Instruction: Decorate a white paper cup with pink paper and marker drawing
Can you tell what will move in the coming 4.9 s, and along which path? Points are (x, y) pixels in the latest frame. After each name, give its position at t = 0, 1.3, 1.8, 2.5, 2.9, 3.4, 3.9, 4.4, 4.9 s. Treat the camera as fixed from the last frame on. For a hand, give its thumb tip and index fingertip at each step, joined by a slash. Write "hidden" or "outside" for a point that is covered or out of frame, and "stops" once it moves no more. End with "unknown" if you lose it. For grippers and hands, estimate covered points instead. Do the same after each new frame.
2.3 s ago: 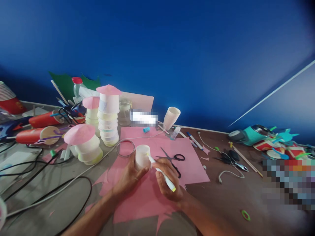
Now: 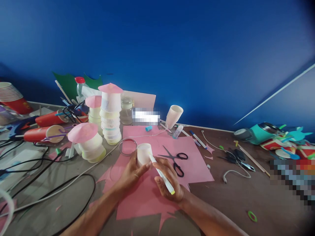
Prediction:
white marker with yellow end: (162, 174) (162, 173) (165, 174) (165, 172) (167, 169) (166, 167) (162, 175) (160, 174) (165, 170)
right hand: (159, 178)/(154, 164) (158, 175)/(153, 164) (160, 175)/(154, 165) (162, 172)/(155, 163) (164, 169)/(157, 160) (164, 168)/(157, 159) (160, 178)/(154, 166) (158, 177)/(152, 166) (162, 171)/(155, 162)

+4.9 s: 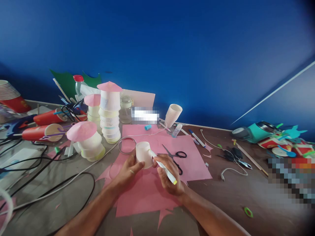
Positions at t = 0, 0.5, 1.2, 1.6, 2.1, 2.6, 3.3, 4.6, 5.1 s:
white marker with yellow end: (163, 168) (161, 172) (162, 170) (165, 169) (163, 170) (165, 158) (161, 168) (159, 174) (160, 173)
right hand: (161, 169)/(154, 160) (159, 175)/(152, 164) (159, 172)/(152, 162) (163, 171)/(155, 161) (161, 171)/(153, 162) (162, 161)/(159, 148) (157, 175)/(153, 159) (155, 176)/(152, 161) (157, 175)/(153, 162)

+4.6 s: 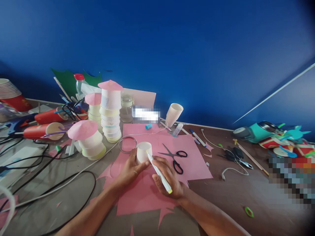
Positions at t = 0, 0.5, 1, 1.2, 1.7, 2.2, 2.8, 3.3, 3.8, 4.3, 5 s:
white marker with yellow end: (159, 173) (160, 172) (162, 170) (163, 166) (162, 166) (160, 173) (162, 168) (161, 172) (163, 169) (162, 170) (167, 164)
right hand: (156, 175)/(153, 161) (158, 174)/(154, 161) (159, 171)/(155, 159) (161, 168)/(156, 156) (161, 168)/(156, 157) (157, 175)/(152, 162) (159, 169)/(155, 159) (157, 175)/(153, 162) (160, 170)/(155, 158) (160, 172)/(155, 160) (163, 167)/(160, 154)

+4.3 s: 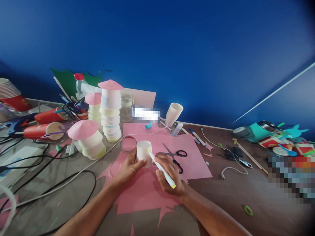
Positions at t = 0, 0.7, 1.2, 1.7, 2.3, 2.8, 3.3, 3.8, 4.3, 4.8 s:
white marker with yellow end: (162, 169) (167, 163) (158, 177) (156, 180) (160, 173) (160, 173) (162, 177) (161, 171) (164, 166) (170, 164)
right hand: (160, 171)/(155, 159) (163, 167)/(160, 153) (155, 178)/(149, 170) (153, 184)/(146, 176) (157, 173)/(153, 163) (155, 174)/(150, 164) (158, 176)/(151, 171) (158, 170)/(152, 164) (162, 164)/(157, 158) (167, 161)/(162, 157)

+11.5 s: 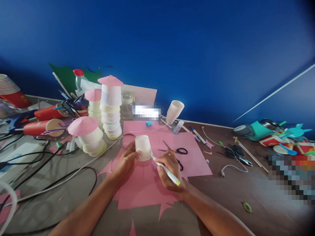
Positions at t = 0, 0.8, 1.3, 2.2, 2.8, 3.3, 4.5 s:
white marker with yellow end: (165, 170) (166, 165) (164, 165) (164, 167) (161, 168) (167, 168) (161, 166)
right hand: (160, 166)/(155, 165) (163, 164)/(156, 157) (161, 165)/(157, 159) (161, 166)/(156, 161) (158, 168)/(153, 161) (162, 165)/(158, 164) (158, 166)/(154, 161)

